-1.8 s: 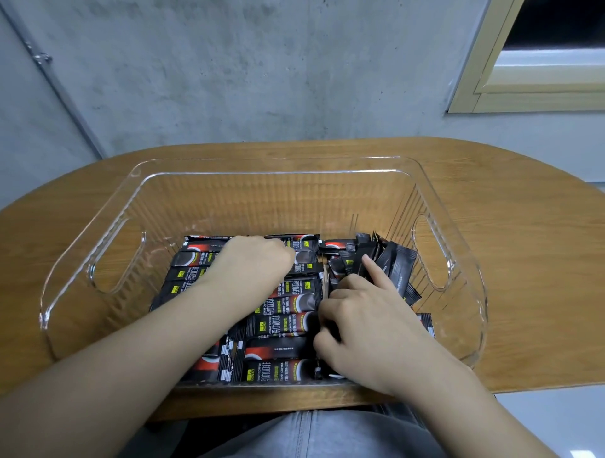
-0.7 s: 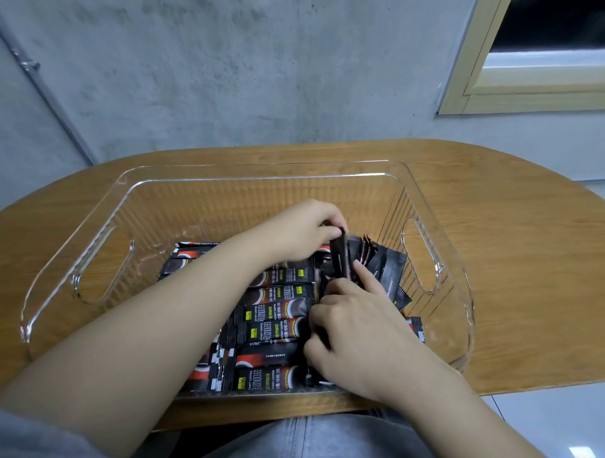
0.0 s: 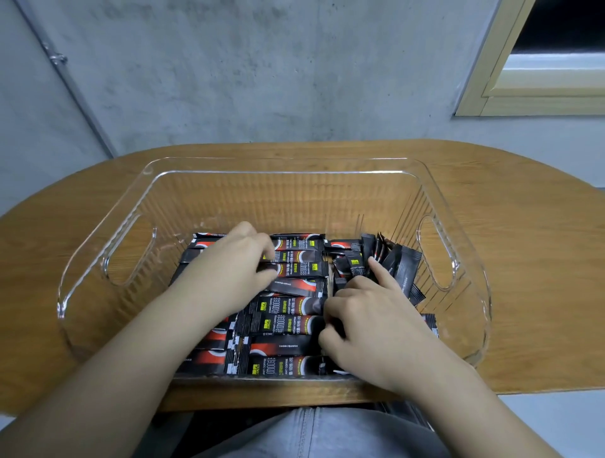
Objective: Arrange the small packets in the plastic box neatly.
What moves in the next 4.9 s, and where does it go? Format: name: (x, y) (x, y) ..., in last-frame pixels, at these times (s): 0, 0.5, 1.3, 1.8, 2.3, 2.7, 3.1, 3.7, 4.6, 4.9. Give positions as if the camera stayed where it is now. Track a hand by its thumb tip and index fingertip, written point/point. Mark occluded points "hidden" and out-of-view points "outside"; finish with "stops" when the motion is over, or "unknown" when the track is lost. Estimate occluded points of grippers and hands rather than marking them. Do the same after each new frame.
black and red coffee packet: (291, 286) (305, 282) (296, 284) stops
black coffee packet with yellow label: hidden hidden (341, 256) (296, 297) stops
pair of black and red coffee packets: (406, 268) (406, 268) (406, 268) (406, 268) (406, 268) (403, 276) (406, 237) (282, 307) (282, 334) (287, 336)
left hand: (277, 267)/(273, 257) (304, 280)/(306, 267) (318, 241)/(318, 241) (266, 287)/(269, 293) (347, 257)/(343, 263) (423, 262)/(410, 254) (410, 199)/(404, 196) (249, 278)/(253, 285) (273, 348)/(274, 312) (265, 330)/(266, 323)
right hand: (326, 322)/(333, 334) (323, 320)/(327, 327) (326, 321)/(337, 333) (326, 323)/(333, 328) (327, 321)/(332, 328) (324, 321)/(341, 329) (326, 322)/(333, 328) (329, 324)/(324, 323) stops

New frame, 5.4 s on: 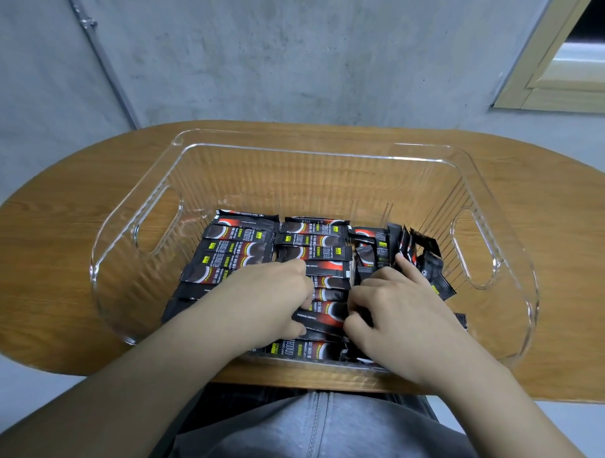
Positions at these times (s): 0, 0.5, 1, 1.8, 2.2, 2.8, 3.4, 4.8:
pair of black and red coffee packets: (317, 321) (321, 315) (323, 311) (315, 314) (312, 314) (309, 316) (308, 316) (325, 309)
left hand: (309, 325)/(309, 301) (311, 321)/(300, 301) (330, 318)/(329, 277) (328, 287)/(322, 277) (323, 295)/(322, 285) (320, 275)/(316, 275) (324, 296)/(312, 289) (324, 313)/(307, 299)

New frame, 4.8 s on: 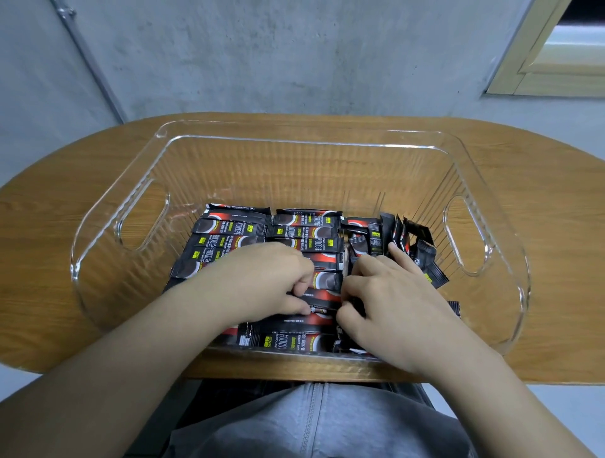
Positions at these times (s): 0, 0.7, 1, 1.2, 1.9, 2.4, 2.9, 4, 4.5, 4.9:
bunch of black coffee packets: (400, 236) (409, 239) (411, 235) (412, 232) (291, 249) (309, 245) (306, 217) (313, 314) stops
left hand: (317, 304)/(299, 291) (431, 211)/(412, 214) (431, 222)/(415, 221) (434, 231)/(415, 221) (294, 273)/(310, 249) (311, 274)/(295, 242) (312, 241)/(294, 226) (334, 343)/(287, 323) (329, 342)/(291, 323) (327, 329)/(323, 302)
right hand: (342, 297)/(343, 305) (342, 298)/(347, 306) (341, 299)/(346, 305) (340, 302)/(345, 309) (344, 302)/(339, 302) (342, 301)/(339, 304) (345, 300)/(338, 301) (371, 298)/(377, 324) (372, 286)/(389, 316) (374, 298)/(364, 321)

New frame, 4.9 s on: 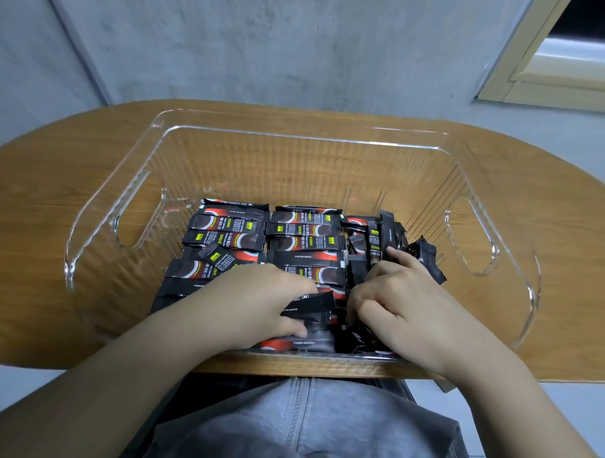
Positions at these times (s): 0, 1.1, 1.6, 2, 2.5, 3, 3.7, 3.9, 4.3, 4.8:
bunch of black coffee packets: (308, 306) (271, 310) (273, 302) (275, 295) (278, 283) (282, 305) (275, 278) (285, 291) (303, 292) (286, 295)
left hand: (317, 324)/(314, 298) (296, 319)/(302, 293) unknown
right hand: (367, 295)/(354, 317) (339, 300)/(320, 319) (336, 298)/(322, 320) (335, 302)/(349, 330) (342, 298)/(350, 323) (340, 293)/(346, 320) (340, 292)/(352, 322) (340, 293)/(352, 322) (341, 292)/(345, 319) (341, 293)/(352, 321)

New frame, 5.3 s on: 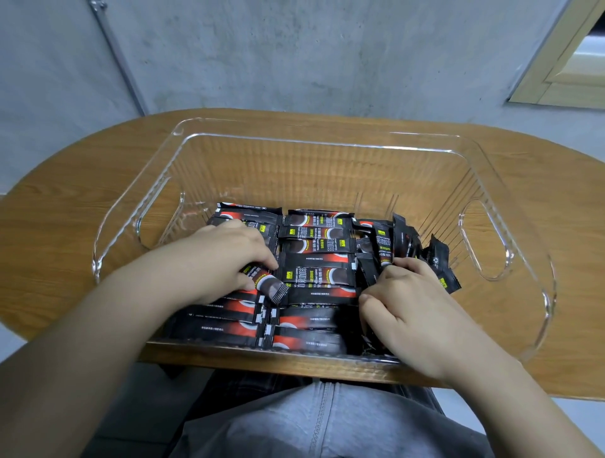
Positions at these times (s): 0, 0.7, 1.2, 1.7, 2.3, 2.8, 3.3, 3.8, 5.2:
bunch of black coffee packets: (320, 296) (320, 296) (320, 296) (320, 296) (342, 296) (336, 295) (319, 296) stops
black coffee packet with yellow label: (262, 280) (261, 259) (248, 253) (259, 257) (228, 253) (228, 253) (228, 253) (228, 253) hidden
black coffee packet with yellow label: (384, 245) (384, 245) (384, 245) (384, 245) (384, 245) (384, 245) (384, 245) (384, 245) (326, 279)
left hand: (265, 279)/(288, 257) (264, 249)/(260, 254) (239, 230)/(248, 242) (264, 237)/(269, 239) (346, 298)/(341, 281) (332, 297)/(323, 284) (328, 282)/(326, 265) (368, 271)/(386, 258) (308, 258)/(312, 266)

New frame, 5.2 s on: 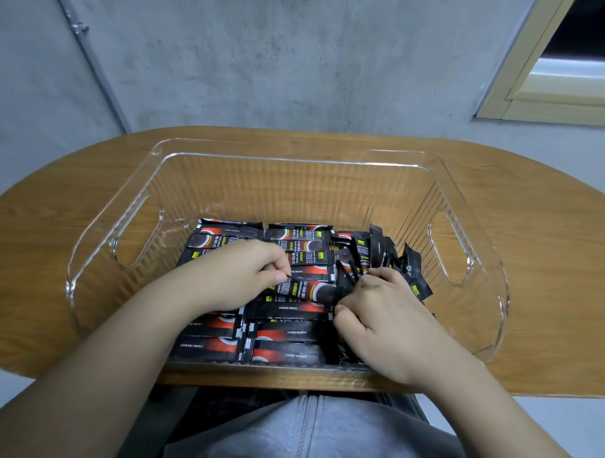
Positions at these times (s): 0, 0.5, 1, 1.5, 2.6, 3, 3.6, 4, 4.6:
black coffee packet with yellow label: (304, 291) (297, 302) (305, 305) (304, 308) (289, 310) stops
left hand: (287, 271)/(290, 279) (280, 274)/(287, 283) (301, 282)/(302, 275) (296, 276)/(297, 283) (300, 286)/(298, 283) (308, 259)/(318, 244) (315, 260)/(317, 250) (355, 244)/(390, 237) (364, 213)/(365, 222)

